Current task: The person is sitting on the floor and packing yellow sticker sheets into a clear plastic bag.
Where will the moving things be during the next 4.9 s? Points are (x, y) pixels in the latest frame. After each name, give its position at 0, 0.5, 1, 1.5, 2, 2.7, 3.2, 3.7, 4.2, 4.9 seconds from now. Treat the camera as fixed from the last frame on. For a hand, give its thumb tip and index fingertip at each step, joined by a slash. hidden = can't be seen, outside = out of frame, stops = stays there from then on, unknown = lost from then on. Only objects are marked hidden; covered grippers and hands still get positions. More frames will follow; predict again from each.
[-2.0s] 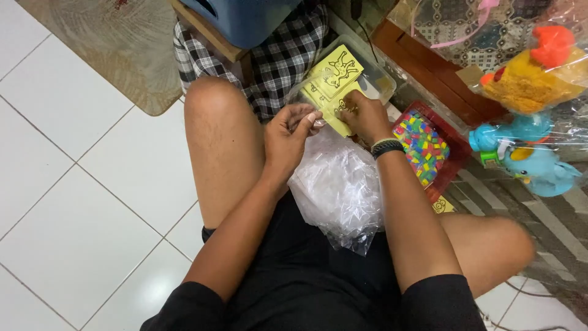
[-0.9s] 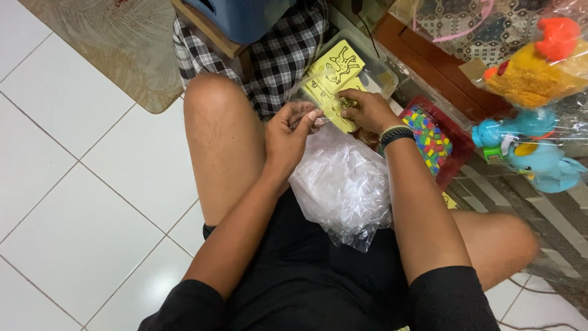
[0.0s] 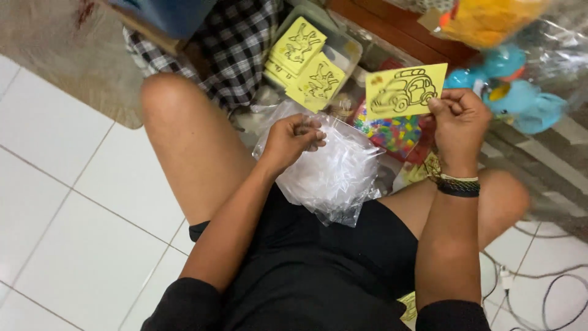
yellow card with car drawing: (405, 91) (365, 113) (345, 134) (319, 155) (321, 135) (322, 134) (333, 145) (335, 142) (308, 115) (308, 120)
small clear plastic bag: (308, 118) (322, 129) (335, 141) (320, 153) (324, 120) (325, 124) (336, 140) (339, 133) (310, 104) (310, 106)
small multicolored packet: hidden hidden hidden hidden hidden (412, 111) (362, 133) (336, 150) (315, 130) (315, 135)
left hand: (319, 135)/(319, 128) (333, 148)/(334, 138) (329, 146)/(330, 137) (329, 141)/(331, 128) (315, 134)/(316, 126) (315, 136)/(317, 126) (326, 147)/(332, 135) (327, 145)/(332, 133) (301, 118)/(298, 104) (302, 120)/(301, 109)
right hand: (433, 104)/(439, 97) (391, 110)/(396, 110) (367, 123)/(367, 118) (337, 147)/(338, 137) (382, 129)/(395, 118) (423, 109)/(420, 102) (363, 131)/(364, 125) (397, 109)/(392, 103) (340, 122)/(340, 109) (342, 114)/(342, 114)

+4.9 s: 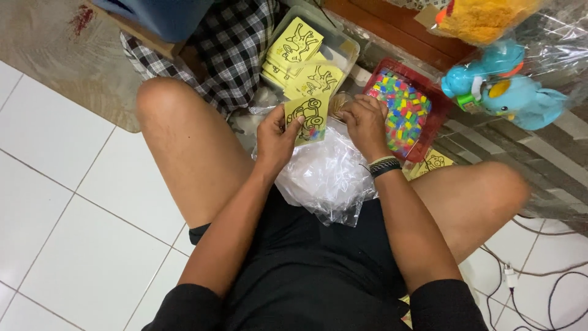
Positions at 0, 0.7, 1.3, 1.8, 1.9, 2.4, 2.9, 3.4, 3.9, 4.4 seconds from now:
yellow card with car drawing: (307, 120) (331, 130) (329, 142) (328, 139) (327, 139) (330, 141) (328, 137) (331, 140) (319, 137) (325, 131)
small clear plastic bag: (308, 106) (334, 125) (332, 134) (331, 132) (330, 133) (333, 134) (329, 132) (335, 129) (321, 130) (325, 130)
small multicolored packet: (314, 134) (324, 143) (327, 154) (323, 150) (323, 150) (328, 156) (327, 150) (330, 155) (321, 152) (329, 144)
thin wooden stick: (341, 110) (370, 109) (343, 126) (369, 110) (365, 113) hidden hidden hidden hidden hidden
left hand: (300, 120)/(299, 109) (319, 135)/(324, 123) (323, 142)/(328, 133) (318, 142)/(326, 129) (319, 142)/(327, 131) (325, 142)/(330, 131) (328, 141)/(327, 121) (322, 126)/(313, 86) (318, 127)/(319, 109) (314, 124)/(311, 118)
right hand: (341, 113)/(341, 113) (386, 104)/(384, 106) (341, 126)/(345, 123) (383, 101)/(385, 104) (375, 106)/(378, 109) (349, 119)/(343, 115) (346, 124)/(348, 127) (355, 105)/(349, 124) (336, 126)/(342, 97) (348, 117)/(348, 115)

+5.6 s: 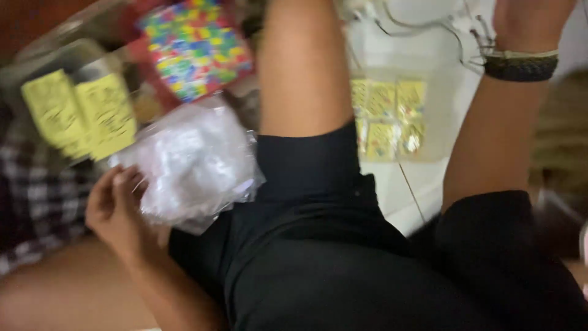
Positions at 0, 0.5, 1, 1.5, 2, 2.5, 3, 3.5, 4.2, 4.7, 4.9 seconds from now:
yellow card with car drawing: hidden (405, 118) (350, 134) hidden hidden hidden hidden hidden hidden hidden hidden
small clear plastic bag: hidden (405, 118) (350, 134) hidden hidden hidden hidden hidden hidden hidden hidden
small clear plastic bag: hidden hidden hidden hidden (165, 179) (132, 176) (103, 165) (117, 197) (107, 183) (125, 192) (130, 189)
small multicolored packet: hidden (407, 130) (352, 145) hidden hidden hidden hidden hidden hidden hidden hidden
left hand: (120, 179)/(117, 168) (162, 168)/(161, 160) (163, 168)/(163, 161) (210, 183)/(193, 158) (163, 185)/(164, 181) (137, 199)/(133, 195) (140, 213)/(158, 218) (89, 208)/(78, 197) (120, 198)/(113, 190) (141, 199)/(130, 192) (143, 201)/(132, 192)

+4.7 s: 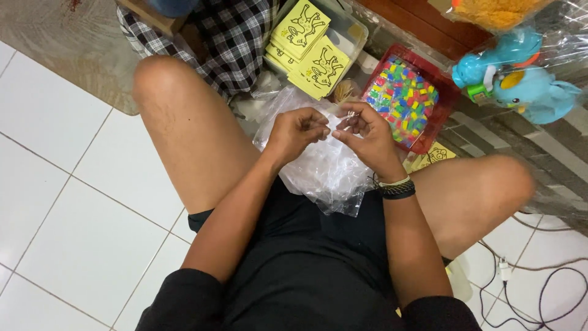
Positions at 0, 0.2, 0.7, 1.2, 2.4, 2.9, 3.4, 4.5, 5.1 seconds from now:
yellow card with deer drawing: (321, 68) (321, 68) (321, 68) (314, 56) (365, 51) (386, 77) (351, 99) (335, 126) (342, 116)
small clear plastic bag: (331, 121) (329, 122) (256, 59) (256, 55) (276, 66) (314, 97) (326, 115) (338, 127) (346, 113)
left hand: (325, 133)/(326, 123) (323, 135)/(326, 124) (269, 77)/(262, 70) (267, 75)/(258, 68) (282, 86)/(274, 77) (314, 118)/(312, 109) (326, 127)/(326, 117) (335, 136)/(336, 128) (333, 129)/(334, 125)
right hand: (332, 134)/(341, 105) (333, 137)/(336, 130) (308, 72)/(310, 61) (293, 69)/(297, 53) (361, 47)/(358, 45) (420, 86)/(431, 80) (387, 95)/(391, 92) (365, 107)/(361, 101) (370, 104)/(373, 98)

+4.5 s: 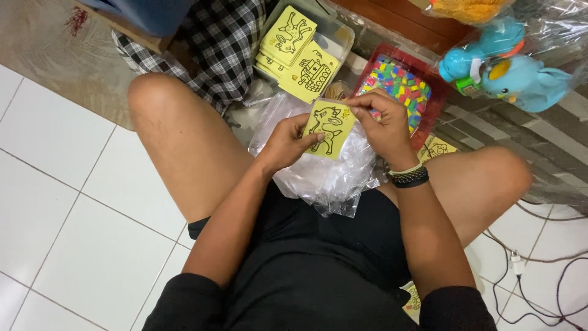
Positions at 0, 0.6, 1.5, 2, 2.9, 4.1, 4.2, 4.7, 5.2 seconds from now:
yellow card with deer drawing: (328, 129) (334, 118) (305, 118) (304, 118) (322, 134) (296, 110) (296, 111) (300, 112) (319, 125)
small clear plastic bag: (327, 131) (334, 116) (308, 106) (306, 105) (325, 128) (298, 98) (298, 98) (303, 102) (323, 118)
small multicolored packet: hidden hidden hidden (394, 103) (338, 125) (303, 106) (304, 107) (306, 109) (317, 126)
thin wooden stick: hidden hidden hidden hidden hidden hidden (337, 98) (363, 72) (351, 104)
left hand: (325, 140)/(326, 132) (323, 133)/(323, 128) (306, 119)/(305, 115) (305, 120)/(303, 115) (316, 137)/(322, 128) (295, 111)/(293, 110) (297, 112)/(294, 112) (300, 116)/(298, 112) (311, 131)/(317, 118)
right hand: (351, 109)/(346, 104) (356, 105)/(358, 99) (381, 102)/(390, 90) (397, 95)/(395, 91) (345, 121)/(344, 109) (337, 102)/(336, 100) (339, 97)/(340, 96) (380, 65)/(374, 66) (358, 95)/(361, 98)

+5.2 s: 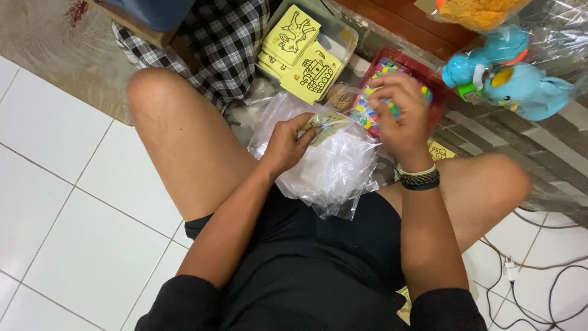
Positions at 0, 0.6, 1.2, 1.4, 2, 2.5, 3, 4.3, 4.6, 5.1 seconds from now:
yellow card with deer drawing: (324, 127) (324, 131) (323, 127) (329, 124) (330, 135) (317, 129) (318, 128) (459, 275) (481, 298) (408, 273)
small clear plastic bag: (328, 120) (327, 126) (326, 122) (329, 113) (334, 121) (317, 127) (318, 128) (459, 275) (481, 298) (408, 273)
small multicolored packet: (322, 128) (330, 131) (329, 128) (329, 133) (328, 149) (318, 144) (318, 141) (446, 279) (466, 300) (399, 281)
thin wooden stick: (358, 107) (339, 117) hidden hidden hidden hidden hidden hidden hidden hidden
left hand: (316, 132)/(323, 119) (321, 136)/(325, 124) (321, 131)/(322, 124) (329, 135)/(319, 97) (326, 125)/(329, 99) (306, 114)/(309, 102) (308, 115)/(306, 111) (323, 164)/(330, 141) (333, 172)/(343, 151) (331, 165)/(342, 156)
right hand: (366, 99)/(368, 101) (341, 114)/(341, 113) (348, 110)/(347, 105) (346, 113)/(349, 116) (357, 97)/(354, 106) (337, 115)/(336, 100) (339, 113)/(341, 111) outside (489, 308)/(493, 308) (416, 286)/(418, 285)

